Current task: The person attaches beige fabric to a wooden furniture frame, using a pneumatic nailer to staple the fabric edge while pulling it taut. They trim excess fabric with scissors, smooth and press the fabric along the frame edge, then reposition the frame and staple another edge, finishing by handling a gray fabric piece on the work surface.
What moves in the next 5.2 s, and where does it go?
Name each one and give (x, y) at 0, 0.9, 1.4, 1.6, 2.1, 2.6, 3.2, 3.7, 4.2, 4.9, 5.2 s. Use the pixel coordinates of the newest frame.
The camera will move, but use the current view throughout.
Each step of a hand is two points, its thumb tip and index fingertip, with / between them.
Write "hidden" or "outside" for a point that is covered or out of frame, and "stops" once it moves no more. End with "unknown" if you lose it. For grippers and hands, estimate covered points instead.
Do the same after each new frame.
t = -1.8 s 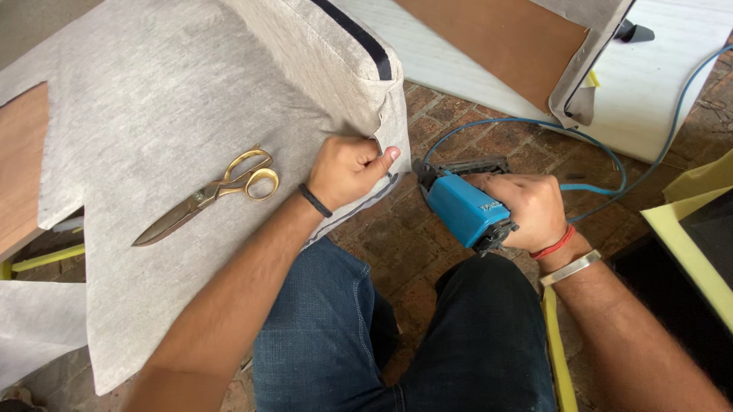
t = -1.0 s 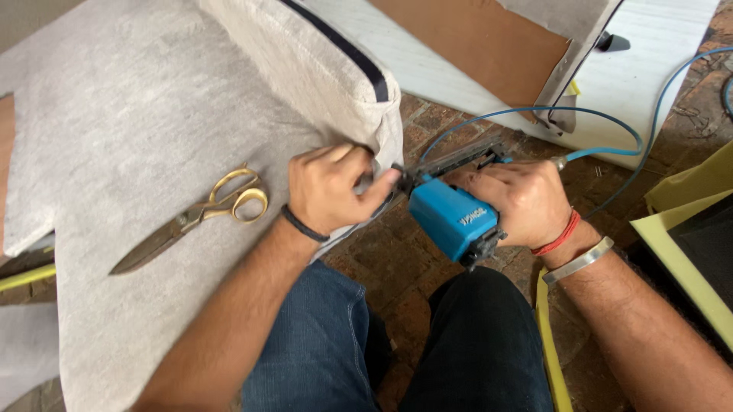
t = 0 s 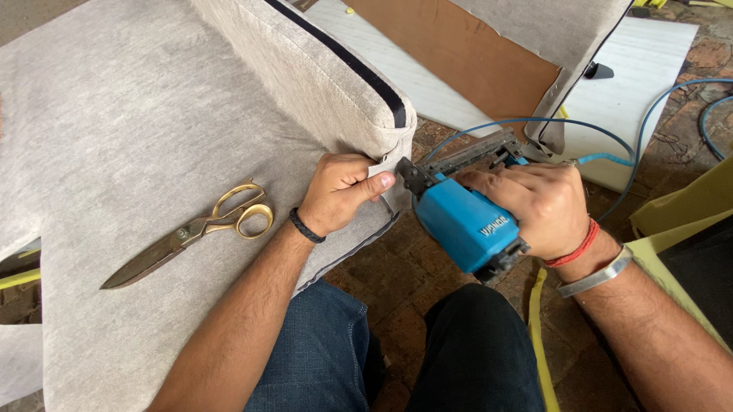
blue pneumatic staple gun: (470, 217) (483, 284) (466, 370) (487, 362) (486, 387) (492, 397) outside outside outside outside outside
large brass-handled scissors: (187, 233) (187, 233) (187, 233) (187, 233) (187, 233) (187, 233) (241, 280) (350, 371) (434, 354) (505, 339) (583, 337)
left hand: (391, 176)/(379, 193) (424, 154)/(407, 172) (422, 238)/(405, 249) (426, 223)/(407, 237) (426, 233)/(391, 251) (423, 223)/(392, 242) (265, 241)/(239, 237) (402, 328)/(370, 332) (472, 345)/(460, 335) (460, 322)/(446, 317) outside/(517, 409)
right hand: (469, 215)/(474, 185) (508, 296)/(479, 257) (479, 396)/(468, 351) (505, 389)/(493, 345) outside/(494, 375) outside/(494, 365) (416, 326)/(413, 306) (441, 380)/(426, 364) (423, 382)/(434, 362) (470, 368)/(470, 373) (525, 355)/(529, 374)

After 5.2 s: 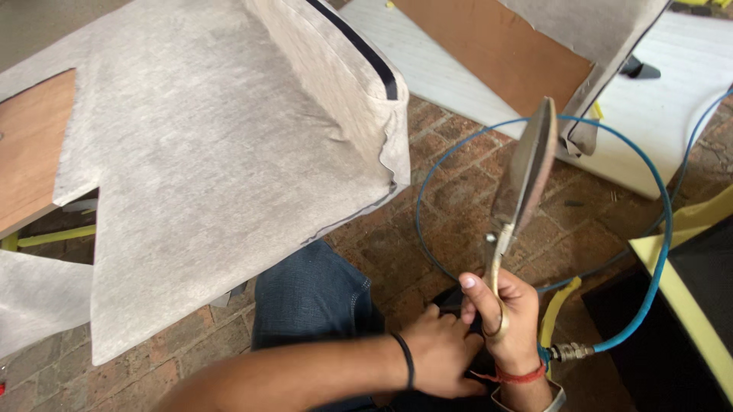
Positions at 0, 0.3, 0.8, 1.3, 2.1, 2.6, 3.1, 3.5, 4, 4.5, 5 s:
blue pneumatic staple gun: (479, 360) (474, 367) (412, 248) (243, 153) (267, 165) stops
large brass-handled scissors: (499, 238) (501, 264) (501, 319) (425, 242) (424, 254) (415, 261) (411, 254) (405, 251) (408, 257) (408, 260) (410, 263)
left hand: (476, 388)/(462, 344) (486, 383)/(482, 343) (411, 246)/(416, 238) (266, 134)/(233, 145) (393, 191)/(381, 187) (396, 196)/(389, 193) (388, 197)/(379, 199) (391, 197)/(383, 200) (383, 201)/(376, 203) stops
right hand: (465, 279)/(468, 300) (467, 307)/(471, 329) (451, 341)/(457, 349) (405, 256)/(424, 272) (426, 288)/(433, 294) (423, 290)/(431, 298) (417, 288)/(424, 287) (426, 274)/(413, 279) (428, 282)/(423, 285) (421, 289)/(423, 290) (435, 289)/(425, 293)

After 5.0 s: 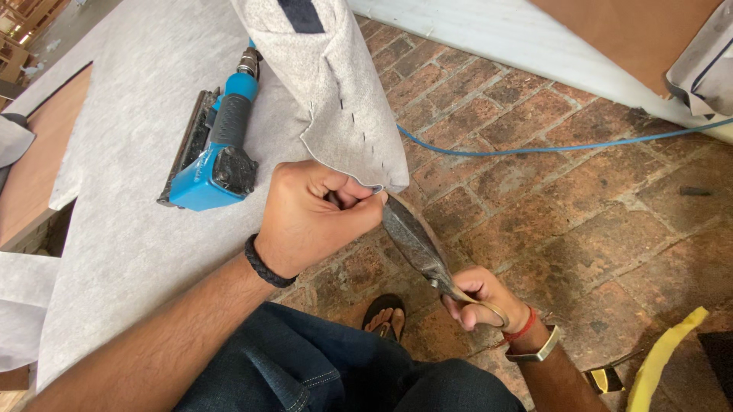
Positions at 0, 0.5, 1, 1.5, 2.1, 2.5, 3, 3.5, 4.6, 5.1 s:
large brass-handled scissors: (439, 278) (437, 266) (435, 263) (442, 254) (440, 261) (447, 252) (438, 251) (429, 250) (417, 250) (424, 257)
left hand: (379, 195)/(364, 205) (382, 197)/(372, 203) (382, 201)/(371, 209) (381, 216)/(363, 223) (371, 239)/(344, 233) (367, 245)/(336, 235) (355, 255)/(323, 246) (328, 279)/(296, 272) (347, 200)/(332, 182) (348, 119)/(302, 146)
right hand: (477, 321)/(465, 318) (468, 311)/(467, 304) (463, 308)/(460, 299) (466, 304)/(467, 294) (459, 313)/(462, 307) (456, 307)/(467, 301) (447, 306)/(458, 299) (426, 303)/(451, 298) (405, 306)/(427, 302) (425, 320)/(440, 315)

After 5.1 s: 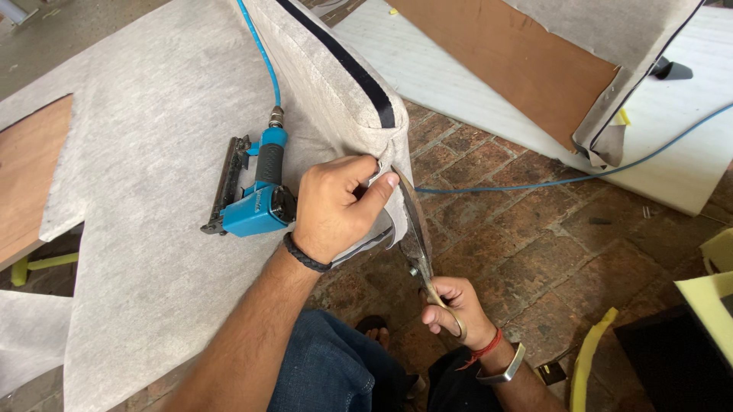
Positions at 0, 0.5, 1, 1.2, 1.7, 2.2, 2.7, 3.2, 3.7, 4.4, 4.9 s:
large brass-handled scissors: (419, 269) (418, 273) (430, 279) (422, 281) (415, 279) (402, 268) (406, 270) (409, 271) (409, 278) (440, 278) (570, 266)
left hand: (394, 175)/(362, 189) (394, 185)/(367, 198) (372, 165)/(362, 177) (375, 167)/(364, 176) (382, 175)/(370, 186) (396, 188)/(372, 200) (401, 195)/(368, 209) (383, 192)/(363, 202) (386, 199)/(356, 211) (380, 182)/(367, 193) (413, 170)/(402, 167)
right hand: (425, 315)/(433, 313) (412, 309)/(429, 315) (429, 322)/(437, 323) (425, 323)/(431, 327) (421, 324)/(425, 325) (418, 313)/(410, 313) (409, 312)/(409, 305) (410, 312)/(418, 316) (404, 315)/(421, 325) (433, 318)/(438, 320) (570, 328)/(570, 334)

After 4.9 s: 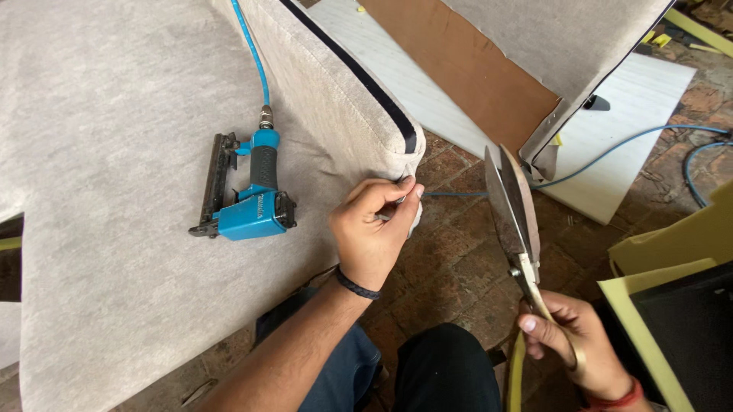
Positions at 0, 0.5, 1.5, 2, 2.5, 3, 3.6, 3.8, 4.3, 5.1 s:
large brass-handled scissors: (523, 270) (581, 323) (561, 103) (455, 129) (473, 154) (554, 158) (688, 131) outside hidden hidden
small gray fabric scrap: hidden hidden hidden hidden hidden (534, 319) (285, 320) (416, 183) outside (426, 16)
left hand: (419, 191)/(411, 188) (435, 226)/(423, 221) (442, 206)/(433, 214) (464, 211)/(459, 218) (477, 233)/(473, 240) (539, 320)/(536, 330) (275, 293)/(288, 281) (394, 152)/(391, 163) outside outside
right hand: (522, 319)/(521, 324) (608, 404)/(621, 393) (598, 122)/outside (496, 163)/(588, 110) (510, 192)/(639, 140) (642, 160)/(671, 128) outside unknown

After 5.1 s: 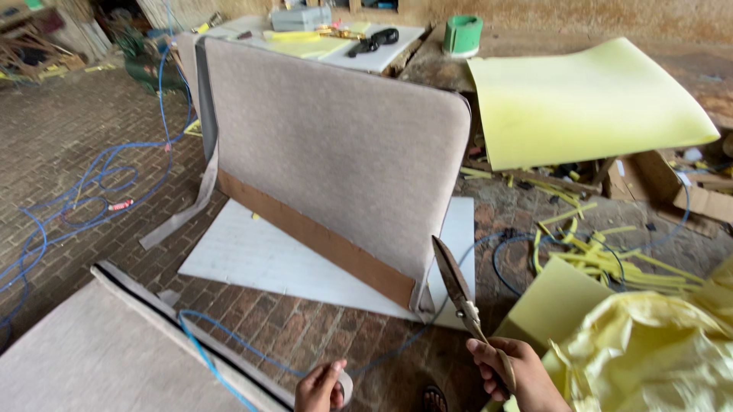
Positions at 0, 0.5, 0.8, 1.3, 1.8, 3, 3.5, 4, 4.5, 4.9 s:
large brass-handled scissors: (467, 312) (477, 225) (461, 215) (434, 199) (340, 166) (203, 117) (169, 92) (168, 79) (168, 48) (188, 53)
small gray fabric scrap: (344, 386) (341, 298) (362, 273) (342, 212) (276, 227) (163, 162) (129, 156) (96, 132) (102, 92) (134, 68)
left hand: (337, 367)/(343, 365) (337, 281)/(332, 294) (360, 259)/(355, 261) (333, 213)/(331, 206) (260, 225)/(262, 222) (158, 158)/(164, 164) (121, 161)/(122, 157) (100, 131)/(99, 129) (104, 87)/(109, 88) (137, 63)/(140, 64)
right hand: (472, 340)/(482, 362) (478, 242)/(480, 254) unknown

